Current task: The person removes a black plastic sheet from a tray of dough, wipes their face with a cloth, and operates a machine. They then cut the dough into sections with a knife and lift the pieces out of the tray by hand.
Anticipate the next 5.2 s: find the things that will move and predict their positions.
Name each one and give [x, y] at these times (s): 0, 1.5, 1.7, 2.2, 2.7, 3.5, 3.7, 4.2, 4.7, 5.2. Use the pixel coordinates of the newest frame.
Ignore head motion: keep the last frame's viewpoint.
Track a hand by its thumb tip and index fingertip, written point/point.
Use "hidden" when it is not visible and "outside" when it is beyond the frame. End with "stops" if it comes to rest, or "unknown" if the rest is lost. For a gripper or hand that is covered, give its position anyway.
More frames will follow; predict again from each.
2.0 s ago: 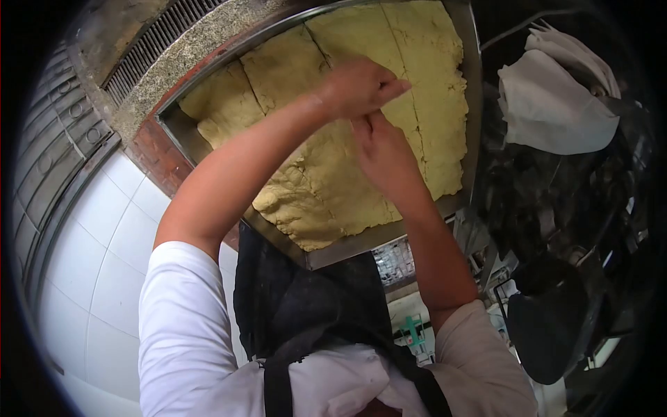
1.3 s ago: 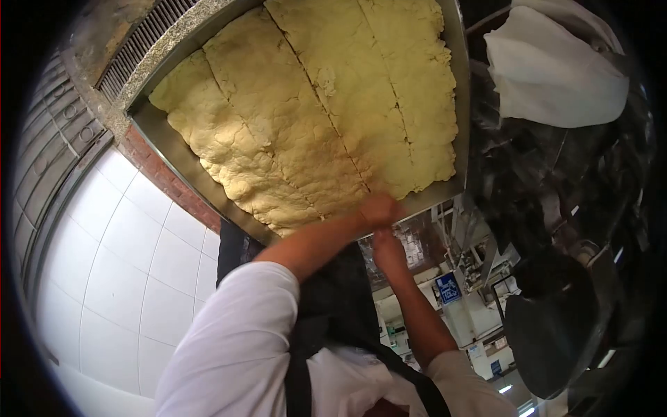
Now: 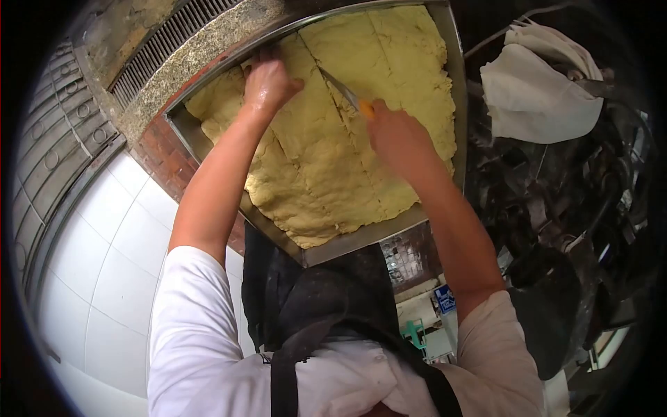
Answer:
knife with orange handle: [351, 98] [347, 147] [344, 141] [390, 144] [426, 147] stops
rough strip of yellow dough: [313, 146] [346, 156] [350, 155] [344, 172] [331, 149] [306, 149] [306, 146] [299, 162] [309, 178] [308, 194]
left hand: [298, 81]/[277, 54] [288, 129]/[289, 82] [282, 123]/[288, 76] [287, 217]/[285, 182] [308, 101]/[315, 110] [319, 124]/[329, 121] [317, 121]/[327, 121] [318, 136]/[319, 137] [338, 158]/[337, 159] [351, 178]/[351, 183]
right hand: [374, 125]/[380, 114] [374, 166]/[367, 144] [376, 169]/[369, 146] [419, 156]/[430, 141] [338, 140]/[343, 126] [346, 166]/[361, 149] [348, 169]/[360, 153] [347, 179]/[358, 165] [354, 202]/[365, 185] [366, 214]/[373, 202]

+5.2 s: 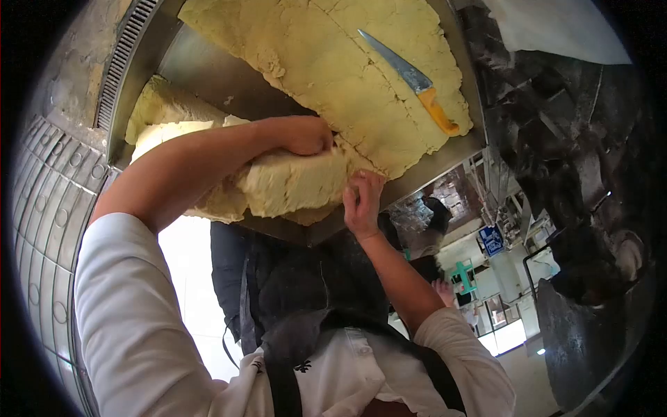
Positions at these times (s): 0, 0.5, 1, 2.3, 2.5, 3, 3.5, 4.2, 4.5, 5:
rough strip of yellow dough: [271, 179] [275, 190] [279, 199] [253, 153] [259, 137] [274, 182] [222, 182] [216, 169] stops
left hand: [319, 147]/[324, 151] [334, 157]/[332, 158] [343, 168]/[346, 166] [202, 192]/[207, 135] [206, 172]/[214, 110] [168, 232]/[162, 179] [169, 157]/[195, 121] [232, 15]/[226, 22] [228, 18]/[218, 27] [291, 105]/[260, 99]
right hand: [347, 189]/[354, 172] [361, 197]/[367, 185] [371, 200]/[378, 192] [341, 204]/[360, 157] [343, 192]/[359, 154] [371, 250]/[384, 216] [315, 219]/[307, 193] [426, 125]/[439, 104] [431, 116]/[439, 99] [433, 119]/[440, 100]

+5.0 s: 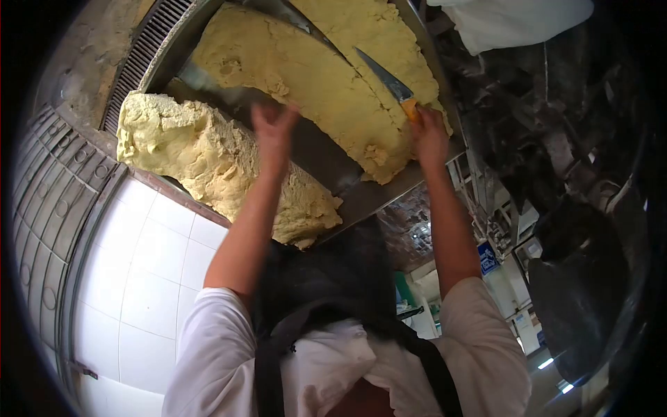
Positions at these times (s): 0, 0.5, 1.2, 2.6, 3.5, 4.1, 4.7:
knife with orange handle: [400, 92] [400, 92] [404, 94] [417, 168] [458, 212] hidden hidden
smooth strip of yellow dough: [307, 81] [317, 87] [317, 94] [317, 87] [320, 92] [323, 95] [315, 90]
left hand: [295, 107]/[267, 104] [354, 134]/[341, 126] [368, 157]/[358, 147] [380, 176]/[374, 169] [352, 186]/[341, 172] [336, 156]/[314, 142] [339, 157]/[319, 147]
right hand: [416, 124]/[420, 107] [414, 131]/[420, 110] [412, 131]/[419, 111] [432, 189]/[436, 177] [464, 236]/[465, 224] [465, 193]/[470, 182] [370, 173]/[377, 159]

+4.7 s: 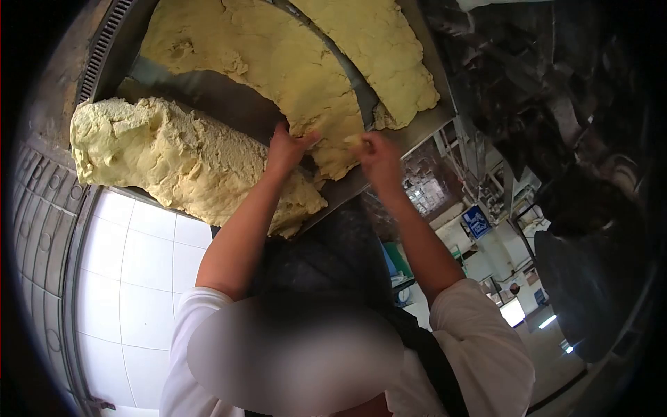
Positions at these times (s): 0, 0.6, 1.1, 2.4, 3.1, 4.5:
smooth strip of yellow dough: [281, 63] [276, 59] [282, 62] [371, 27] [358, 14] [358, 14]
left hand: [317, 134]/[293, 126] [284, 118]/[295, 126] [217, 78]/[215, 84] outside [139, 174]/[134, 171] [165, 281]/[165, 268]
right hand: [353, 148]/[360, 132] [316, 121]/[323, 135] [348, 134]/[360, 114] [455, 148]/[466, 118] [390, 169]/[390, 168] [378, 177]/[380, 178]

